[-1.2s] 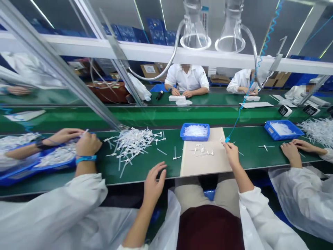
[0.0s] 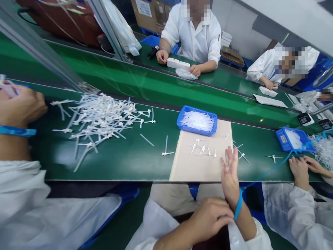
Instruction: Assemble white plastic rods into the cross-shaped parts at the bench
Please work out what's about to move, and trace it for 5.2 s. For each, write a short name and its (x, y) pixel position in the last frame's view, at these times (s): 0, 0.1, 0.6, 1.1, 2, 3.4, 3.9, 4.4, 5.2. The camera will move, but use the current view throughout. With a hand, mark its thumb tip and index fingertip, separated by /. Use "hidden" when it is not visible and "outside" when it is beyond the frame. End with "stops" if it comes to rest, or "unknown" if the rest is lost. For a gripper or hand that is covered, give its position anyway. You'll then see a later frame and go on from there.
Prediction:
white cross connector with rods: (215, 154) (215, 154) (215, 147) (216, 141) (218, 133) (212, 140) (212, 142) (219, 134) (255, 153)
left hand: (236, 220)/(236, 224) (234, 216)/(236, 218) (201, 145)/(206, 140) (196, 127)/(198, 130) (208, 129)/(208, 130) (212, 138)/(214, 139) (213, 138)/(215, 139) (212, 135)/(214, 129) (199, 124)/(201, 125)
right hand: (227, 168)/(235, 150) (224, 161)/(229, 148) (213, 153)/(210, 152) (220, 142)/(218, 141) (221, 134)/(219, 133) (215, 138)/(215, 138) (214, 139)/(213, 139) (224, 134)/(223, 133) (264, 150)/(273, 146)

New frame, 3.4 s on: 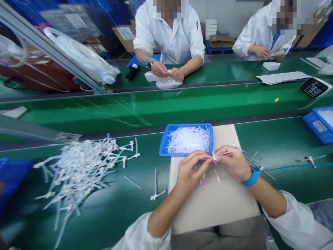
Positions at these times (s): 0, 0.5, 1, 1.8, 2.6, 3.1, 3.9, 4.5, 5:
white cross connector with rods: (214, 157) (215, 159) (222, 146) (282, 157) stops
white cross connector with rods: (218, 178) (218, 178) (218, 178) (218, 178) (223, 161) (218, 157) stops
left hand: (210, 160)/(212, 161) (210, 160)/(213, 162) (208, 157)/(209, 147) (190, 143)/(194, 141) (187, 142)/(189, 137) (213, 161)/(217, 160) (212, 162)/(215, 163) stops
right hand: (214, 161)/(215, 157) (212, 161)/(214, 158) (226, 151)/(225, 147) (296, 155)/(308, 143) (223, 167)/(224, 165) (219, 160)/(222, 156) (216, 161)/(218, 158) (216, 161)/(217, 160) (216, 162)/(216, 161)

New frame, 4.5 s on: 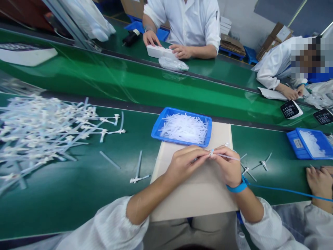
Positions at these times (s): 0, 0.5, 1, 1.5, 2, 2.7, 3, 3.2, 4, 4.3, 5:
white cross connector with rods: (212, 153) (211, 153) (212, 154) (212, 155) (252, 142) (267, 168) hidden hidden hidden hidden hidden
white cross connector with rods: hidden hidden hidden hidden (193, 168) (193, 168) (193, 168) (192, 163) (206, 154) (211, 150) (207, 151)
left hand: (207, 156)/(211, 156) (206, 156)/(210, 156) (207, 156)/(210, 155) (208, 159)/(213, 159) (190, 133)/(191, 123) (188, 131)/(193, 124) (185, 128)/(191, 121) (180, 127)/(184, 118) (187, 135)/(179, 128) (196, 140)/(193, 140) (204, 152)/(205, 153)
right hand: (210, 155)/(211, 154) (209, 156)/(210, 155) (213, 156)/(213, 154) (213, 157)/(212, 156) (255, 144)/(253, 140) (282, 174)/(276, 165) (205, 174)/(198, 166) (189, 168)/(189, 164) (205, 158)/(206, 154) (211, 152)/(211, 148) (207, 153)/(208, 151)

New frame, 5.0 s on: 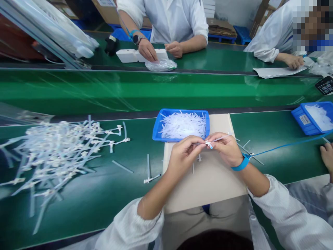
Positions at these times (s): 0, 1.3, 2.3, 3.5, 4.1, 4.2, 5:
white cross connector with rods: (208, 143) (206, 142) (205, 145) (268, 148) stops
white cross connector with rods: hidden hidden hidden (198, 163) (200, 158) (201, 159) (213, 175)
left hand: (204, 145)/(205, 146) (203, 143)/(204, 145) (204, 144)/(203, 145) (193, 140)/(193, 121) (204, 166)/(205, 154) (200, 163)/(204, 157) (215, 172)/(213, 171)
right hand: (207, 146)/(208, 143) (206, 142)/(206, 142) (206, 144)/(205, 144) (277, 147)/(282, 139) (219, 169)/(222, 164) (222, 167)/(224, 163) (223, 170)/(222, 165)

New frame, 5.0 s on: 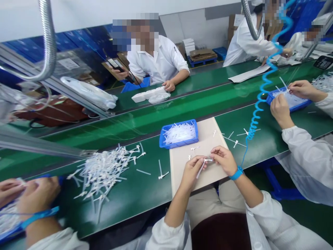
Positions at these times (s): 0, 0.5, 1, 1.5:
white cross connector with rods: (205, 162) (206, 161) (201, 156) (205, 155)
left hand: (204, 158)/(206, 159) (205, 159)/(204, 161) (200, 157)/(197, 157) (204, 158)/(201, 158)
right hand: (210, 156)/(211, 153) (207, 158)/(207, 157) (200, 164)/(199, 158) (203, 157)/(202, 155)

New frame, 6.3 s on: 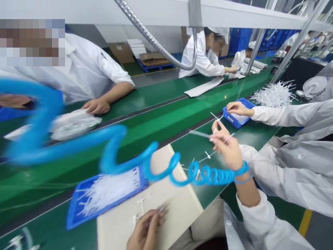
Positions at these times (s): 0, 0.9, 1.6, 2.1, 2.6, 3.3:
white cross connector with rods: (212, 138) (172, 208) (174, 210) (175, 212) (187, 197) (168, 218)
left hand: (157, 216)/(158, 213) (168, 216)/(171, 212) (169, 217)/(173, 217) (169, 218)/(172, 221) (152, 221)/(157, 219) (162, 229)/(164, 220)
right hand: (211, 141)/(208, 140) (172, 213)/(171, 203) (171, 218)/(172, 210) (174, 216)/(174, 211) (184, 202)/(185, 195) (167, 220)/(155, 218)

